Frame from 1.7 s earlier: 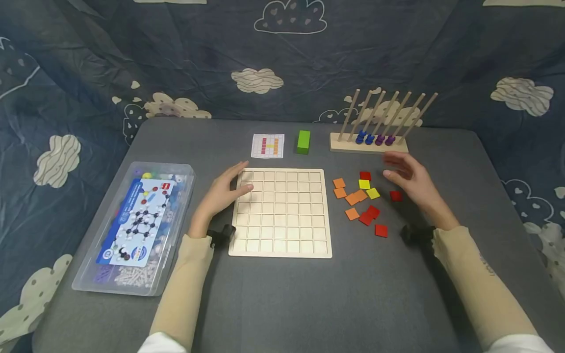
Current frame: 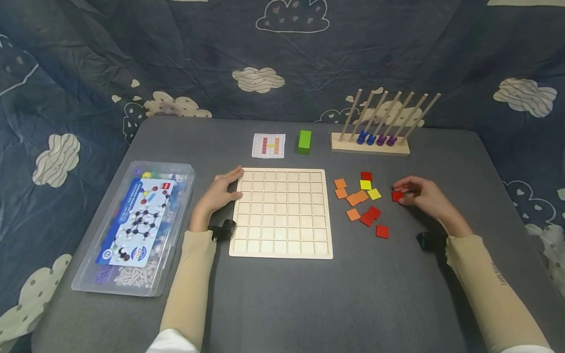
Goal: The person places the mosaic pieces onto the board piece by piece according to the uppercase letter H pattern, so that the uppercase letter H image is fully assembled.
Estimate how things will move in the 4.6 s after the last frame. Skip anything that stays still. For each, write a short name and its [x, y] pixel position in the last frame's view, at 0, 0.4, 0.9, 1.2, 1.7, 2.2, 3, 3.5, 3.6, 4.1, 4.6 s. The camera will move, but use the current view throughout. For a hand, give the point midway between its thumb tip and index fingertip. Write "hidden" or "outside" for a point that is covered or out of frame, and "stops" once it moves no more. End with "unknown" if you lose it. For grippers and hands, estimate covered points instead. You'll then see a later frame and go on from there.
red square tile: [397, 196] [395, 195] [369, 186] [336, 181] [282, 179] [272, 185] stops
right hand: [403, 192] [400, 191] [374, 181] [342, 176] [290, 176] [279, 181] [279, 180] [315, 171] [326, 169] [374, 165] [378, 169]

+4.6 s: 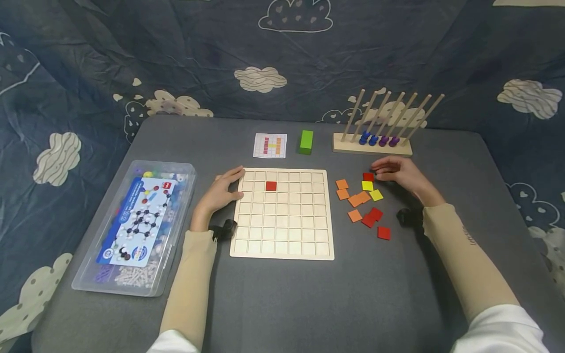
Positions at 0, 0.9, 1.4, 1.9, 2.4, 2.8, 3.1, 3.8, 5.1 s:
red square tile: [368, 176] [370, 175] [339, 178] [286, 189] [271, 196] stops
right hand: [380, 170] [378, 171] [346, 173] [294, 185] [279, 193] [280, 193] [284, 191] [350, 185] [382, 210]

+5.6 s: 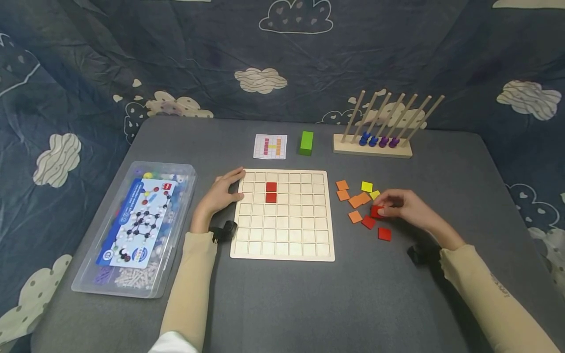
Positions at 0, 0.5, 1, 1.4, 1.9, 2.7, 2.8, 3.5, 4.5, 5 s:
red square tile: [377, 212] [337, 206] [287, 208] [272, 209] stops
red square tile: [368, 223] [368, 223] [368, 223] [368, 223] [368, 223] [368, 223] [368, 223] [368, 222] [360, 219] [318, 217]
right hand: [381, 208] [342, 203] [293, 204] [280, 205] [280, 206] [343, 205] [357, 206] [374, 218] [365, 215] [323, 212]

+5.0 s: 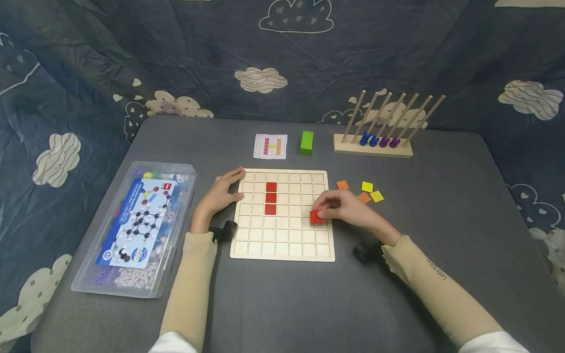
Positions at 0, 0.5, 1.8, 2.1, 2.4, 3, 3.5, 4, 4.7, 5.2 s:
red square tile: [318, 217] [276, 219] [270, 222] stops
red square tile: [385, 234] [385, 234] [385, 234] [385, 234] [385, 234] [385, 234] [385, 233] [374, 231] [308, 225] [274, 232]
right hand: [323, 212] [285, 214] [295, 212] [325, 210] [371, 212] [389, 222] [387, 232] [378, 226] [314, 221] [280, 228]

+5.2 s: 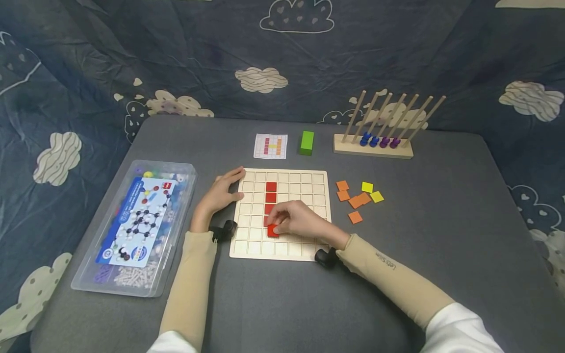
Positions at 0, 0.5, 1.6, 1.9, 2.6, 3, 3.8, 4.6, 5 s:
yellow square tile: [377, 197] [377, 197] [377, 197] [377, 197] [376, 197] [379, 198] [331, 197] [283, 208] [282, 209]
right hand: [280, 228] [275, 231] [366, 183] [385, 182] [385, 193] [388, 194] [339, 192] [293, 204] [293, 204]

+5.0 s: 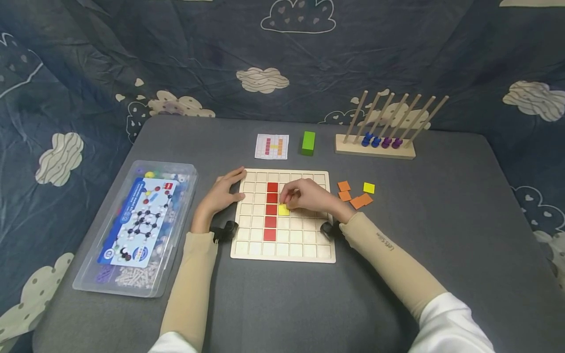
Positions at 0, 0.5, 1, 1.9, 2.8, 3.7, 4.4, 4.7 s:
yellow square tile: [369, 187] [369, 187] [369, 187] [369, 188] [363, 185] [297, 209] stops
right hand: [294, 204] [332, 185] [378, 177] [376, 185] [371, 180] [304, 205] [304, 204] [320, 193]

